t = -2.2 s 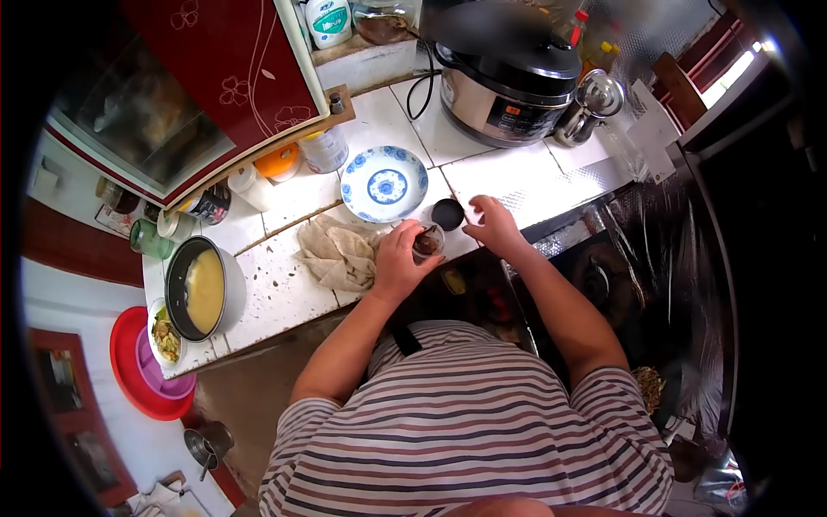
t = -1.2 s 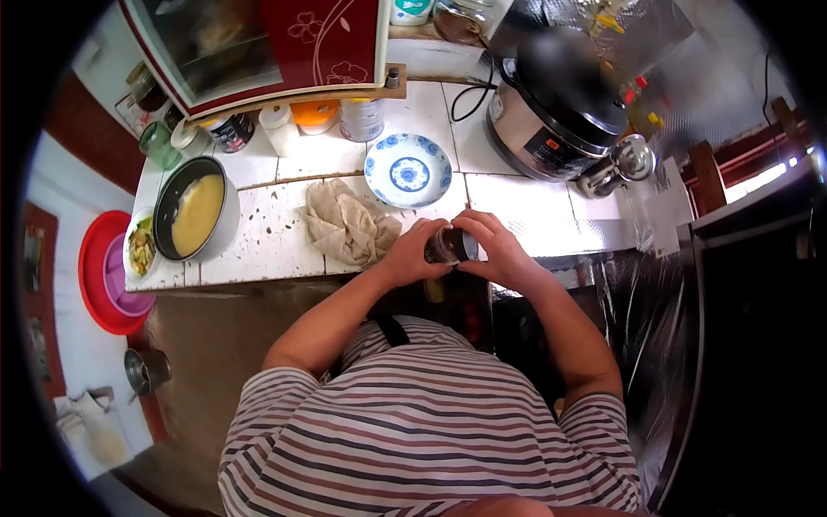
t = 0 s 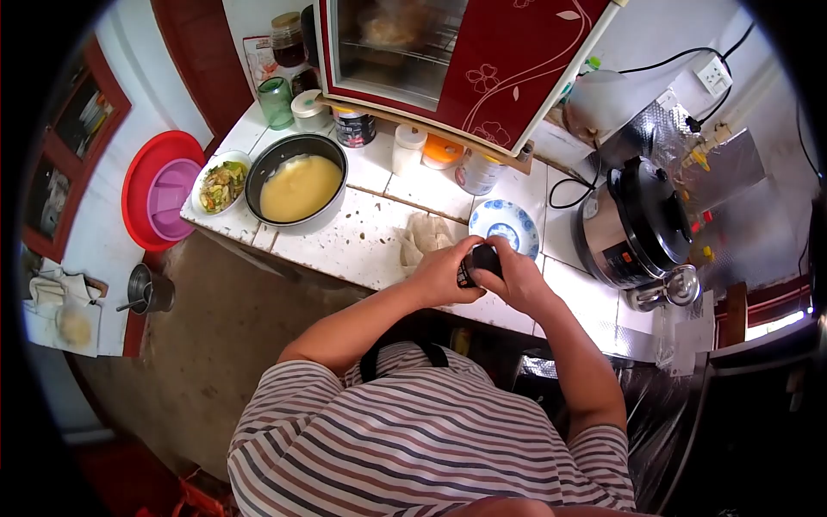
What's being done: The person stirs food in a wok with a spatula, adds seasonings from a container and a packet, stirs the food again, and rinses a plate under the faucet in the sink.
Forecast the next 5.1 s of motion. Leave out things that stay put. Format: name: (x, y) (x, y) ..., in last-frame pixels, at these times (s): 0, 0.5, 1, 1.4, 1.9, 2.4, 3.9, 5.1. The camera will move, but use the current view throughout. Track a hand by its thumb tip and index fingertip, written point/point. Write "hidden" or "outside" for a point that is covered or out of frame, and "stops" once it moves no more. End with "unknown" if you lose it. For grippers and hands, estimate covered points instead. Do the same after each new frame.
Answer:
clear seasoning jar: (469, 271) (381, 179) (378, 140) hidden hidden hidden hidden hidden
black round jar lid: (485, 261) (385, 167) (379, 128) hidden hidden hidden hidden hidden
beige dishcloth: (425, 242) (431, 247) (431, 246) (433, 239) (438, 267) (445, 256) (437, 258) (437, 258)
left hand: (481, 291)/(482, 240) (398, 185)/(374, 165) (385, 153)/(358, 135) (435, 271)/(446, 250) (445, 289)/(459, 270) (443, 268)/(458, 253) (347, 411)/(352, 403) (342, 407)/(339, 403)
right hand: (477, 274)/(487, 241) (430, 292)/(436, 270) (431, 284)/(434, 266) (437, 269)/(441, 267) (508, 401)/(520, 390) outside outside outside

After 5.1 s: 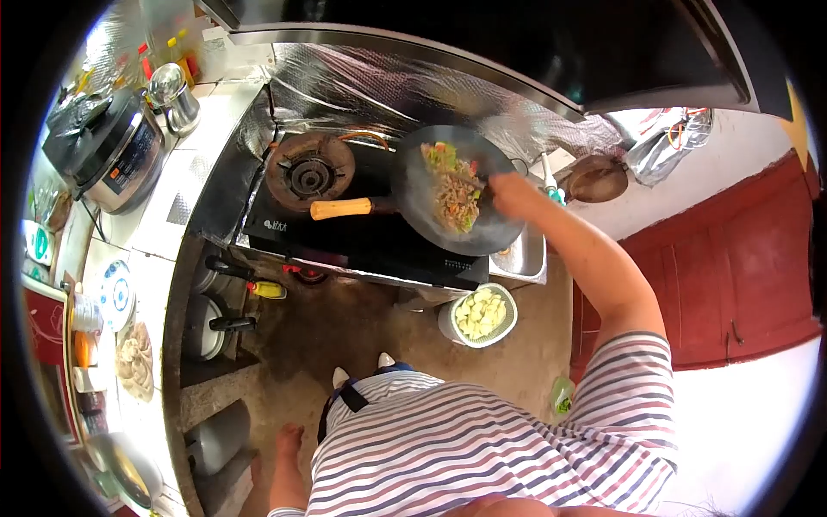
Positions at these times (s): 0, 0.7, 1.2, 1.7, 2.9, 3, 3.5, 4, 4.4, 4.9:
metal spatula with wooden handle: (483, 190) (541, 226) (524, 227) (501, 187) (512, 186) (523, 191) (498, 160) (515, 219) (514, 196) (521, 216)
left hand: (301, 430)/(298, 432) (290, 407)/(289, 408) (291, 423)/(295, 429) (303, 422)/(303, 427) (310, 428)/(311, 429) (309, 430)/(310, 431) (316, 424)/(315, 429) (318, 428)/(318, 429) (309, 420)/(311, 426) (312, 422)/(313, 423)
right hand: (499, 197)/(500, 194) (574, 243)/(572, 248) (573, 230)/(565, 222) (529, 200)/(528, 204) (550, 200)/(545, 198) (559, 200)/(553, 197) (538, 163)/(527, 155) (565, 229)/(557, 219) (554, 219)/(549, 215) (572, 225)/(564, 213)

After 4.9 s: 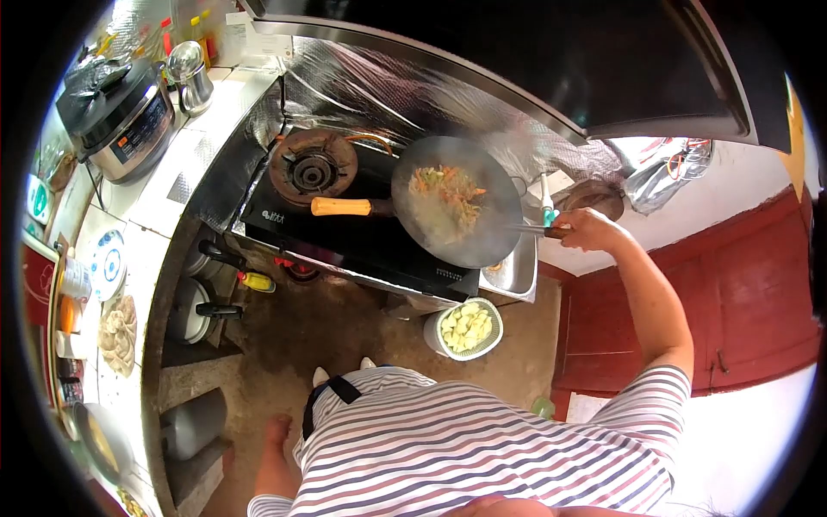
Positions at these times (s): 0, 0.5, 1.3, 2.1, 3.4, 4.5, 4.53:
metal spatula with wooden handle: (517, 229) (482, 191) (519, 255) (472, 188) (483, 242) (461, 255) (461, 255)
blue and white patterned plate: (109, 265) (109, 265) (109, 265) (109, 265) (109, 265) (181, 227) (207, 226)
stir-fried meat and peppers: (446, 198) (455, 200) (457, 216) (458, 198) stops
left hand: (289, 417)/(290, 418) (288, 415)/(289, 421) (272, 396)/(271, 400) (284, 419)/(284, 423) (224, 360)/(229, 362) (167, 274)/(164, 261) (194, 278)/(189, 262)
right hand: (565, 243)/(558, 231) (496, 198)/(501, 196) (549, 271)/(551, 283) (482, 205)/(482, 203) (501, 276)/(498, 273) (554, 299)/(553, 304) (558, 288)/(558, 293)

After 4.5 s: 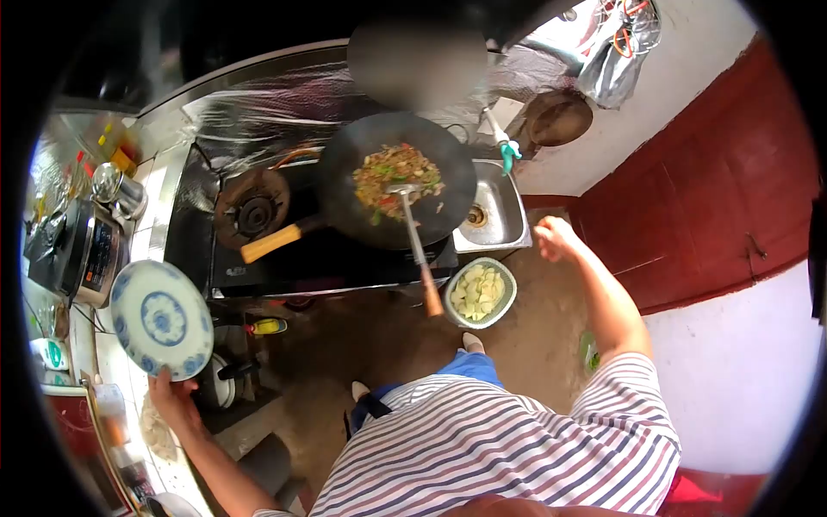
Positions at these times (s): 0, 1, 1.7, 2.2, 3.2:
blue and white patterned plate: (162, 319) (504, 198) (493, 199) (475, 209) (479, 210)
left hand: (165, 367)/(160, 355) (494, 208)/(491, 206) (481, 206)/(482, 206) (467, 218)/(465, 218) (473, 218)/(464, 213)
right hand: (535, 229)/(538, 234) (516, 151)/(514, 148) stops

